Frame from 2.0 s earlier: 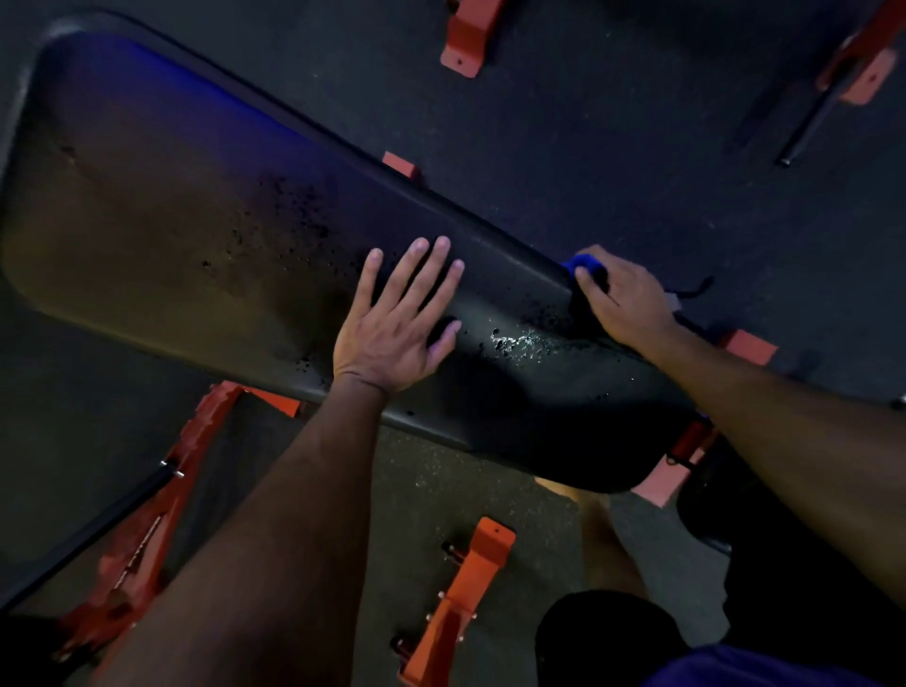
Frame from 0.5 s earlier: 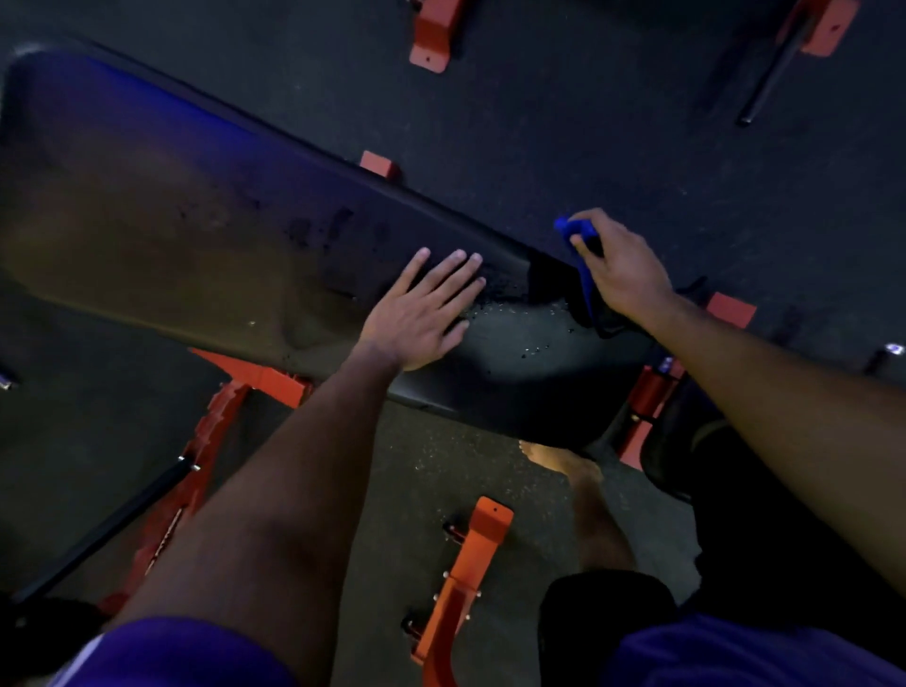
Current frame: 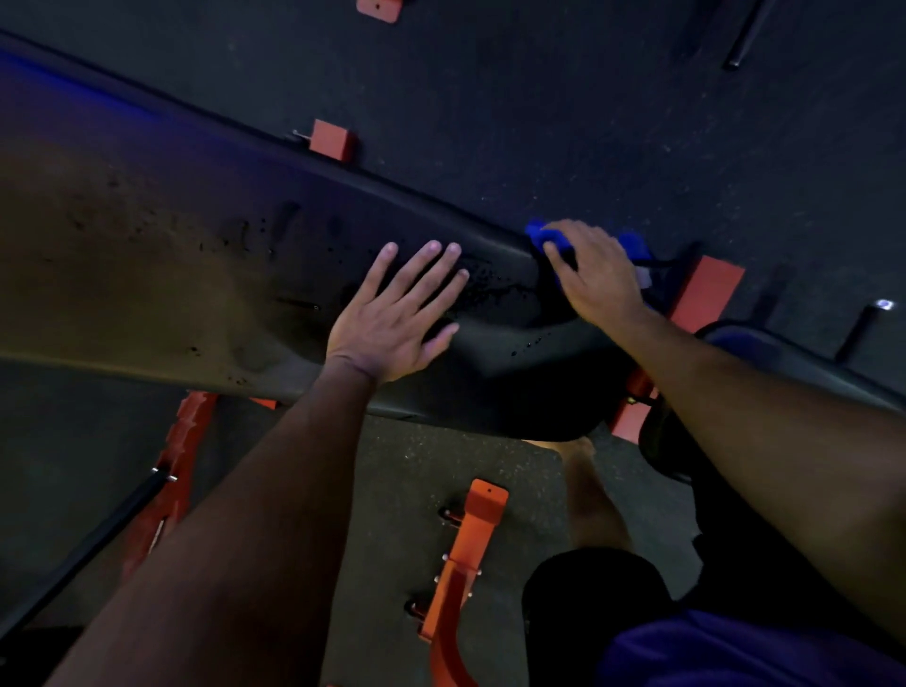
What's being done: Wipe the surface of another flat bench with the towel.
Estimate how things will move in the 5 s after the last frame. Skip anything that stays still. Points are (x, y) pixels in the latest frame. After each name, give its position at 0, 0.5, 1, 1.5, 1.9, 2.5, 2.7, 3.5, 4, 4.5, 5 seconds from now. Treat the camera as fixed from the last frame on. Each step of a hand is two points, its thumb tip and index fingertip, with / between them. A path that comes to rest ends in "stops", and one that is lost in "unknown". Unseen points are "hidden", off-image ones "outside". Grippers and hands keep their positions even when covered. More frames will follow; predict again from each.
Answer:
blue towel: (587, 246) (572, 232) (583, 233) (621, 269) (629, 263) (580, 241) (554, 251) (348, 576) outside (8, 519) outside
left hand: (451, 319)/(458, 263) (451, 319)/(456, 262) (452, 319)/(460, 262) (454, 321)/(462, 264) (451, 319)/(457, 260) (452, 319)/(456, 260) (451, 323)/(450, 260) (257, 614)/(250, 530) outside/(69, 637) outside outside
right hand: (558, 245)/(558, 238) (484, 220)/(482, 213) (507, 214)/(508, 216) (619, 253)/(619, 257) (563, 240)/(559, 241) (571, 217)/(570, 226) (553, 196)/(551, 212) (272, 537)/(287, 499) (24, 686)/(82, 628) outside outside

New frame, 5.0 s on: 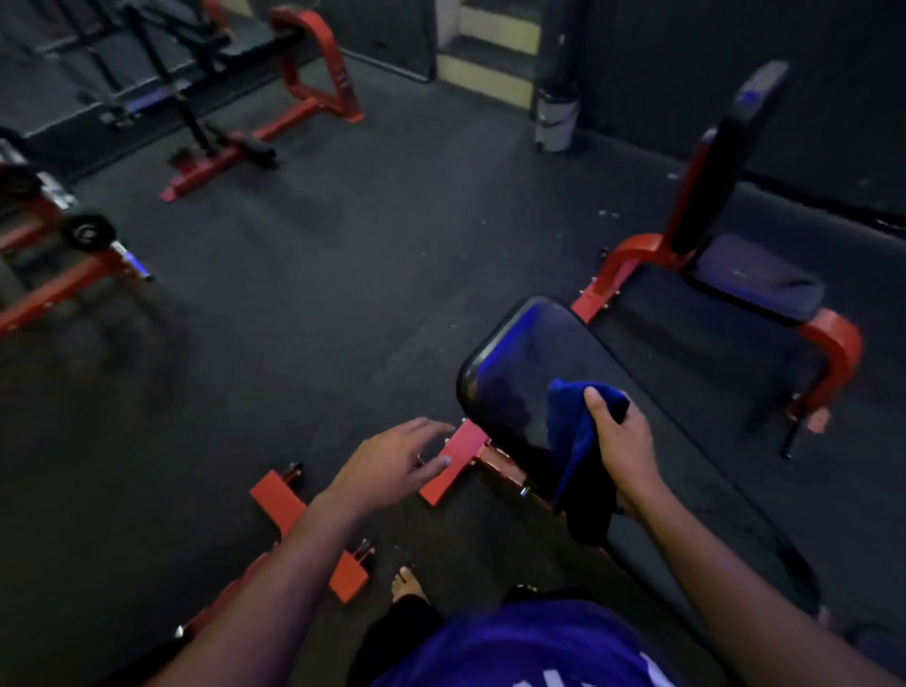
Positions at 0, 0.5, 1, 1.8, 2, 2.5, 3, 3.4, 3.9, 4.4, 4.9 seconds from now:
blue towel: (579, 446) (578, 460) (553, 447) (497, 410) (529, 451) (493, 408) (495, 406) (533, 449) (546, 457) (604, 525) (623, 542)
left hand: (449, 455)/(453, 426) (485, 363)/(502, 345) (524, 371)/(553, 371) (516, 390)/(551, 407) (516, 386)/(551, 408) (516, 385)/(551, 407) (516, 386)/(552, 407) (518, 393)/(549, 410) (573, 460)/(606, 473) stops
right hand: (591, 389)/(585, 396) (620, 422)/(613, 433) (602, 433)/(590, 441) (511, 414)/(528, 448) (539, 450)/(551, 483) (496, 410)/(513, 440) (489, 403)/(515, 419) (534, 450)/(553, 470) (541, 452)/(563, 477) (597, 512)/(613, 545) (626, 540)/(644, 574)

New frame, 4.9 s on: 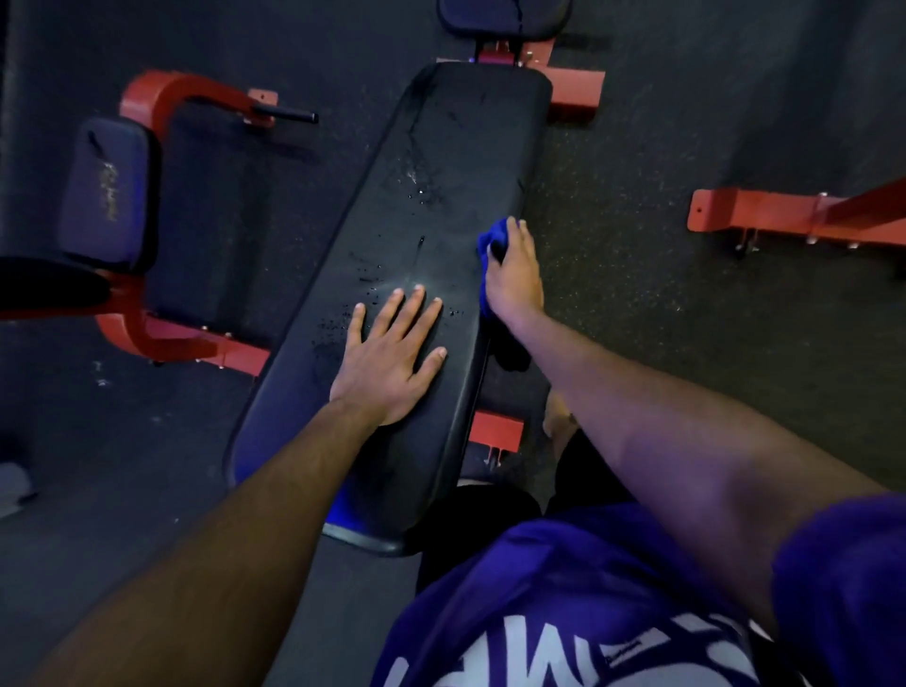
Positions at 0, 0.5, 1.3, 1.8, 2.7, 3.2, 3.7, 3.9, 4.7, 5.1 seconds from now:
blue towel: (491, 255) (474, 338) (565, 280) (514, 165) (519, 177) (552, 180) (520, 133) (524, 128) (530, 111) (545, 91)
left hand: (438, 346)/(432, 298) (438, 347)/(432, 297) (462, 244)/(446, 220) (463, 211)/(450, 178) (462, 207)/(448, 178) (468, 202)/(453, 177) (495, 102)/(485, 78) stops
right hand: (489, 254)/(511, 224) (475, 326)/(493, 285) (563, 250)/(577, 217) (506, 168)/(528, 141) (511, 191)/(527, 165) (551, 138)/(556, 122) (515, 143)/(532, 113) (515, 134)/(530, 107) (523, 113)/(533, 94) (534, 62)/(534, 60)

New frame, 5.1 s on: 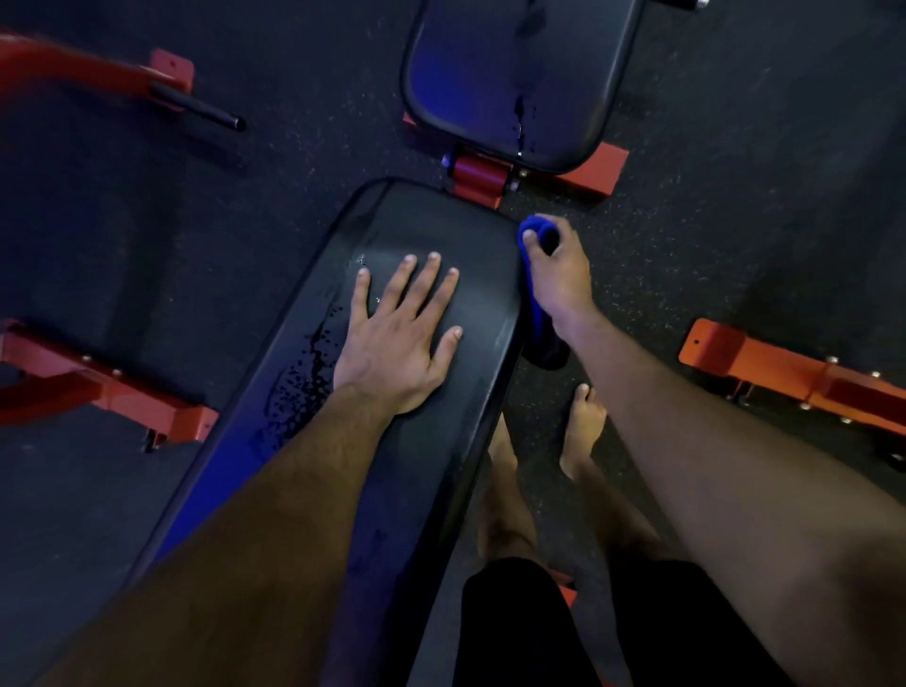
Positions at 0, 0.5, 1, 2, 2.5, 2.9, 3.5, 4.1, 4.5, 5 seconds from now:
blue towel: (537, 276) (475, 204) (453, 193) (560, 255) (436, 182) (590, 264) (662, 659) outside outside outside
left hand: (453, 324)/(446, 265) (450, 322)/(443, 266) (450, 322)/(443, 267) (450, 324)/(443, 266) (451, 322)/(443, 266) (450, 325)/(443, 269) (347, 571)/(320, 486) outside outside outside
right hand: (527, 235)/(529, 222) (465, 215)/(450, 191) (448, 200)/(438, 188) (527, 230)/(519, 219) (428, 189)/(428, 183) (555, 240)/(567, 245) (613, 555)/(584, 510) outside outside outside

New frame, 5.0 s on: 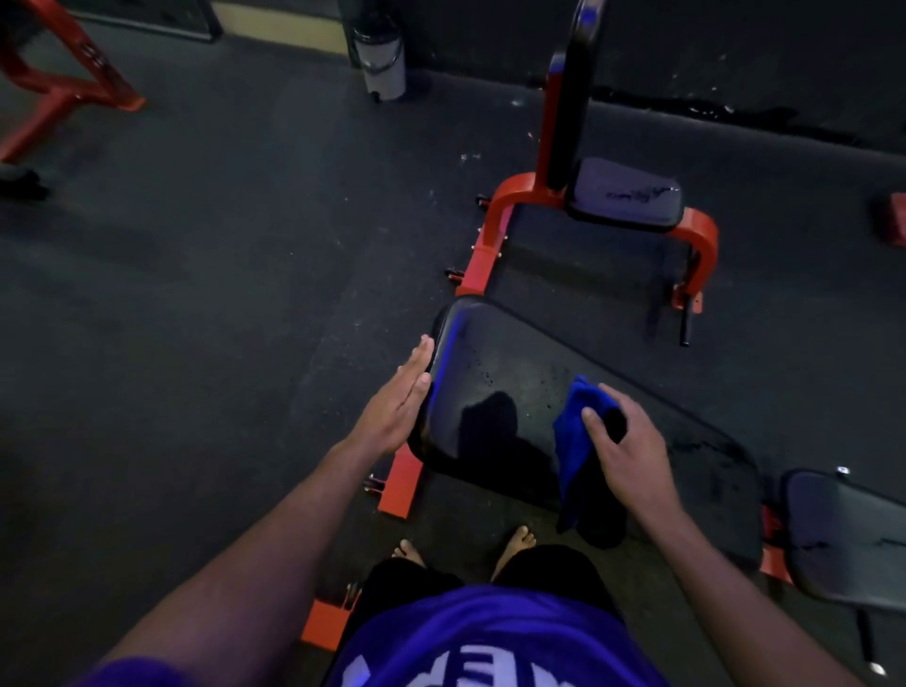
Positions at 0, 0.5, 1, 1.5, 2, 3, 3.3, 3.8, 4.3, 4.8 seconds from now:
blue towel: (583, 456) (504, 362) (485, 437) (519, 329) (484, 447) (529, 475) (592, 509) (510, 442) (547, 385) (556, 391)
left hand: (424, 376)/(426, 344) (420, 374)/(424, 342) (418, 374)/(424, 343) (421, 373)/(427, 341) (421, 375)/(424, 341) (507, 433)/(513, 432) (475, 411)/(480, 368) (488, 364)/(490, 332) (480, 354)/(488, 328) (480, 352)/(488, 324)
right hand: (583, 408)/(595, 384) (454, 360)/(470, 320) (424, 461)/(436, 406) (459, 309)/(471, 287) (423, 475)/(432, 419) (551, 453)/(550, 442) (592, 461)/(593, 476) (481, 408)/(509, 391) (511, 350)/(535, 330) (540, 345)/(559, 332)

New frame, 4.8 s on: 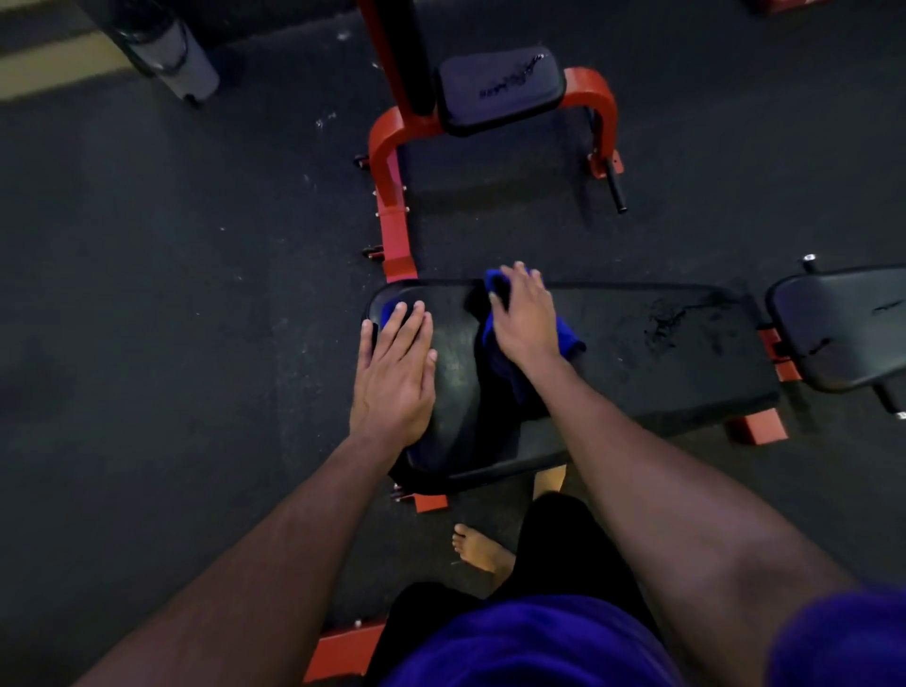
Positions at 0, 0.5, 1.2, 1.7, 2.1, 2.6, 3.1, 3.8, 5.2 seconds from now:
blue towel: (527, 340) (547, 423) (625, 425) (660, 407) (634, 405) (608, 418) (630, 340) (664, 327) (756, 402)
left hand: (426, 350)/(420, 312) (428, 355)/(418, 312) (543, 369)/(531, 320) (546, 367)/(528, 321) (537, 367)/(528, 323) (534, 365)/(523, 322) (535, 359)/(525, 315) (530, 356)/(526, 308) (631, 355)/(619, 318)
right hand: (488, 300)/(500, 275) (526, 441)/(503, 389) (598, 440)/(598, 387) (638, 370)/(650, 350) (599, 387)/(608, 359) (588, 405)/(590, 375) (629, 301)/(632, 290) (615, 295)/(626, 283) (756, 392)/(757, 376)

